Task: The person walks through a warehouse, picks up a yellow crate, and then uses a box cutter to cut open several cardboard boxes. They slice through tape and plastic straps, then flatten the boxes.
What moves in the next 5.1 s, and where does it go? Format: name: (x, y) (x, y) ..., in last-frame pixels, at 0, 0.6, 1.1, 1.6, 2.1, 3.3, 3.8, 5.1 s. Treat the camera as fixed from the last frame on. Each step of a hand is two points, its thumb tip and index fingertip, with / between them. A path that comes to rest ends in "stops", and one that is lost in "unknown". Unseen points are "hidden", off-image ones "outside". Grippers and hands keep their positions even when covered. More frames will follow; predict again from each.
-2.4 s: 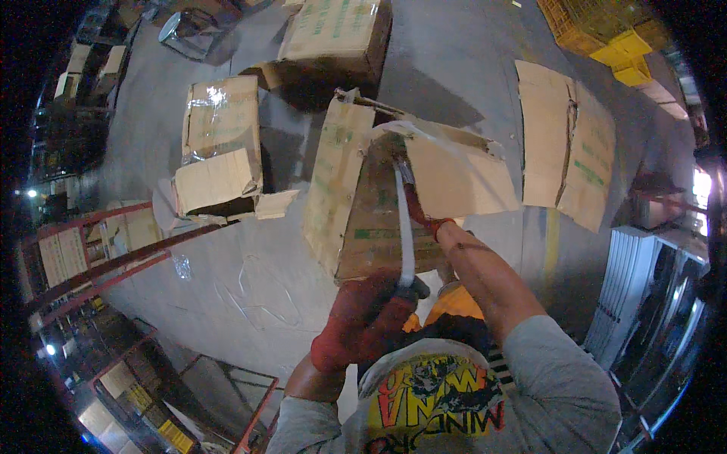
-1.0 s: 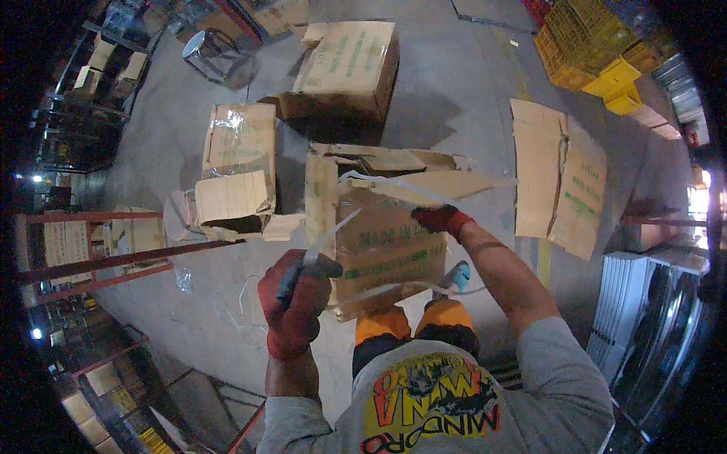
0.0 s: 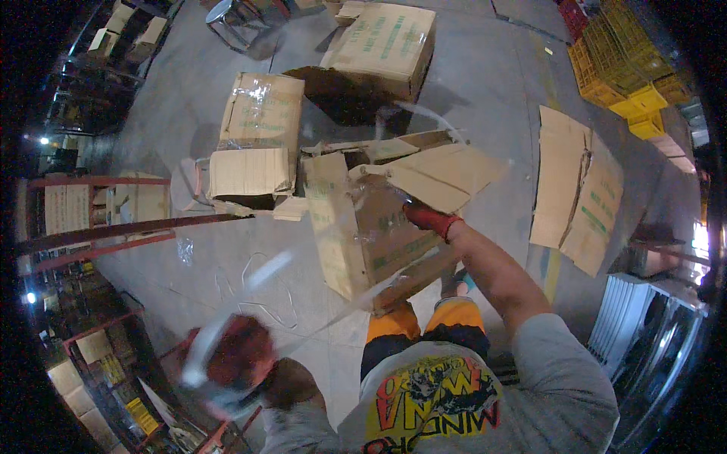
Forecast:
torn cardboard box with green print: (381, 221) (372, 216) (372, 216) (372, 216) (372, 216) (424, 198) (454, 204) (433, 188)
white plastic strap: (222, 323) (140, 353) (91, 341) (61, 329) (270, 285) stops
box cutter: (407, 204) (405, 179) (435, 233) (443, 291) (446, 330) (479, 170) (484, 190) (497, 202)
left hand: (214, 355)/(243, 365) (74, 378)/(68, 351) unknown
right hand: (400, 217)/(403, 210) (417, 205)/(403, 199) (450, 254)/(448, 244) (445, 308)/(447, 301) (436, 346)/(446, 343) (479, 195)/(475, 202) (480, 216)/(489, 223) (486, 214)/(500, 190)

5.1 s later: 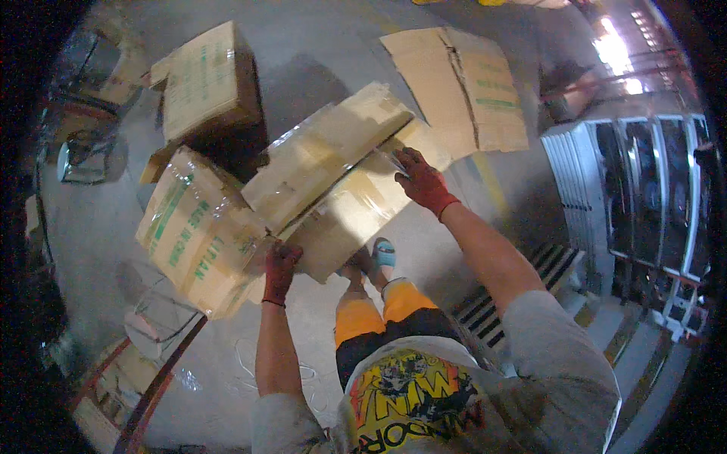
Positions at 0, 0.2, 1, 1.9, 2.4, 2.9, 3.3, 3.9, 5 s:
torn cardboard box with green print: (335, 182) (336, 188) (351, 200) (350, 206) (350, 207) (353, 207) (346, 196) (352, 221) (346, 186)
box cutter: (400, 162) (375, 168) (430, 175) (458, 164) (448, 168) (450, 183) (456, 178) (411, 188) (465, 155)
left hand: (297, 250)/(292, 244) (302, 262)/(297, 257) (415, 196)/(406, 195) (392, 224)/(384, 212) (389, 221)/(371, 214) (397, 228)/(379, 224) (414, 243)/(392, 211) (450, 260)/(433, 238) (307, 277)/(285, 263)
right hand: (396, 179)/(395, 149) (386, 183)/(376, 156) (428, 176)/(417, 179) (468, 171)/(466, 174) (461, 175)/(454, 173) (461, 187)/(455, 182) (465, 185)/(458, 176) (408, 217)/(393, 207) (475, 164)/(456, 151)

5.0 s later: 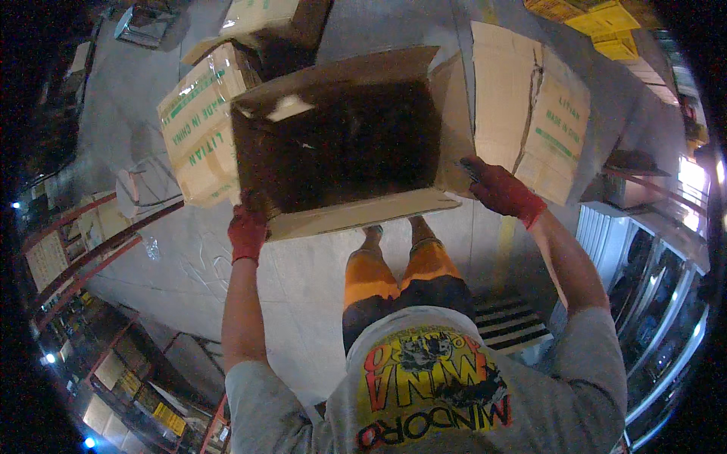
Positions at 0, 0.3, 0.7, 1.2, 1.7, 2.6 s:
torn cardboard box with green print: (352, 145) (352, 145) (337, 150) (342, 148) (333, 152) (322, 198)
box cutter: (469, 173) (471, 168) (489, 163) (465, 139) (383, 160) (577, 211)
left hand: (265, 212)/(251, 190) (254, 216)/(236, 199) (259, 223)/(243, 205) (258, 213)/(250, 202) (268, 214)/(260, 212) (210, 261)/(203, 259)
right hand: (474, 187)/(462, 163) (479, 190)/(463, 159) (493, 177)/(491, 166) (463, 159)/(461, 144) (393, 169)/(395, 145) (553, 232)/(563, 196)

